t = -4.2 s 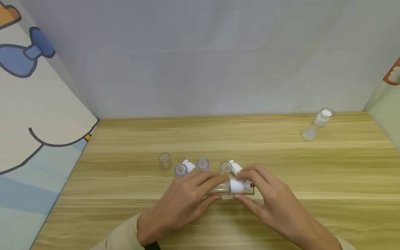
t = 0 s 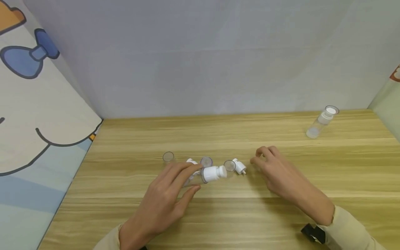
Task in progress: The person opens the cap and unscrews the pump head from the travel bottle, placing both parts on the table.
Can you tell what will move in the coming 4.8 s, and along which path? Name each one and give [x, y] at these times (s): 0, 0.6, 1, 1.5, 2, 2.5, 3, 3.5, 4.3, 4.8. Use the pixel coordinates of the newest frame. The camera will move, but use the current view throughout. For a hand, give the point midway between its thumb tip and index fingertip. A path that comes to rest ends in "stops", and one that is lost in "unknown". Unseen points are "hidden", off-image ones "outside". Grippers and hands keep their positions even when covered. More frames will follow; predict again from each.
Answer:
small clear bottle body: [196, 178] [195, 178] [195, 178] [196, 178] [200, 182] [209, 188] [214, 190] [215, 195] [210, 190] [214, 182]
white pump head: [215, 173] [215, 173] [215, 173] [217, 171] [219, 175] [227, 185] [232, 189] [233, 196] [230, 190] [236, 183]
left hand: [199, 174] [199, 174] [199, 173] [201, 173] [206, 177] [215, 183] [220, 187] [220, 192] [216, 189] [217, 176]
right hand: [253, 163] [250, 165] [246, 162] [241, 163] [227, 174] [220, 183] [223, 189] [226, 197] [222, 191] [222, 181]

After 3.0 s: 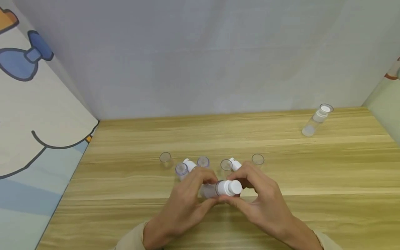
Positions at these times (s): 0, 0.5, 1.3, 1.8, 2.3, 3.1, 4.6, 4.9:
small clear bottle body: [211, 190] [212, 194] [207, 189] [211, 181] [211, 177] [213, 173] [213, 191] [219, 190]
white pump head: [229, 187] [230, 195] [226, 189] [233, 182] [231, 177] [228, 170] [230, 190] [224, 185]
left hand: [217, 187] [218, 191] [214, 188] [214, 175] [211, 168] [216, 170] [218, 186] [218, 186]
right hand: [220, 188] [223, 196] [219, 190] [219, 181] [221, 173] [221, 169] [221, 188] [220, 180]

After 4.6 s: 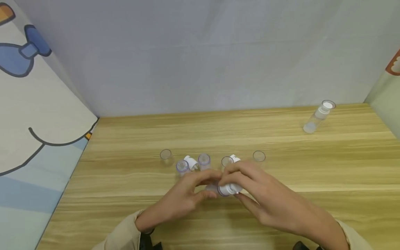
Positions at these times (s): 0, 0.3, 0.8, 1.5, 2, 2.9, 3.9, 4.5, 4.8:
white pump head: [231, 188] [225, 183] [230, 181] [234, 186] [233, 185] [235, 186] [258, 168] [271, 157] [275, 151]
right hand: [222, 185] [222, 178] [220, 181] [225, 185] [223, 181] [224, 184] [247, 168] [257, 155] [264, 151]

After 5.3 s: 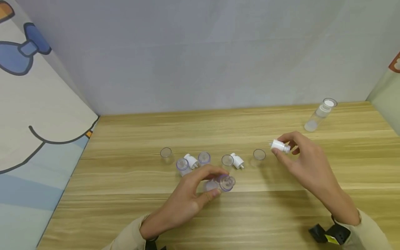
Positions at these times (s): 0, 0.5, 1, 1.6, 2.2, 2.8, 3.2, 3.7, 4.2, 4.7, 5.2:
small clear bottle body: [220, 185] [220, 185] [221, 186] [217, 184] [214, 183] [199, 184] [186, 185] [169, 188] [156, 186] [154, 182] [153, 180]
white pump head: [281, 147] [276, 153] [273, 155] [269, 157] stops
right hand: [269, 146] [266, 151] [264, 153] [263, 152] [276, 147] [297, 133] [308, 123] [320, 113] [315, 111] [318, 112] [318, 108]

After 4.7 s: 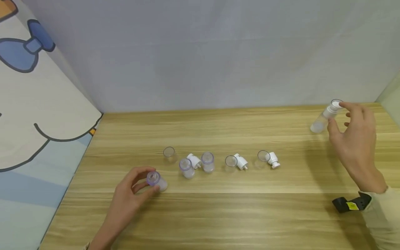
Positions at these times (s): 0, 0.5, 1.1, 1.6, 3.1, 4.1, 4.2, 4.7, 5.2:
larger clear travel bottle with white pump: [326, 117] [326, 117] [325, 118] [325, 118] [308, 147] [273, 174] [269, 178] [245, 197] [233, 204]
larger clear plastic cap: [334, 107] [335, 107] [334, 109] [335, 109] [322, 139] [289, 169] [285, 172] [262, 192] [250, 202]
left hand: [158, 176] [157, 174] [156, 171] [153, 170] [171, 179] [198, 193] [201, 193] [215, 195] [219, 198]
right hand: [326, 113] [325, 109] [327, 110] [327, 110] [309, 133] [280, 167] [276, 170] [256, 187] [247, 197]

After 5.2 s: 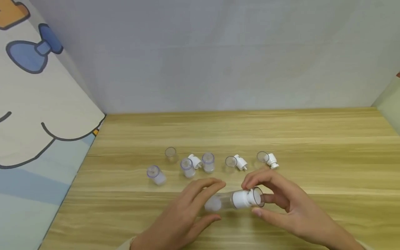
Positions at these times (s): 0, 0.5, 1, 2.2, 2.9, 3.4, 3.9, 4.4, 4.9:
larger clear travel bottle with white pump: [233, 200] [229, 201] [227, 197] [224, 199] stops
larger clear plastic cap: [249, 198] [245, 199] [241, 194] [256, 197] [262, 190] [276, 175] [286, 161] [289, 156] [292, 157]
right hand: [246, 194] [241, 196] [235, 192] [244, 195] [250, 189] [263, 172] [273, 159] [277, 152] [280, 153]

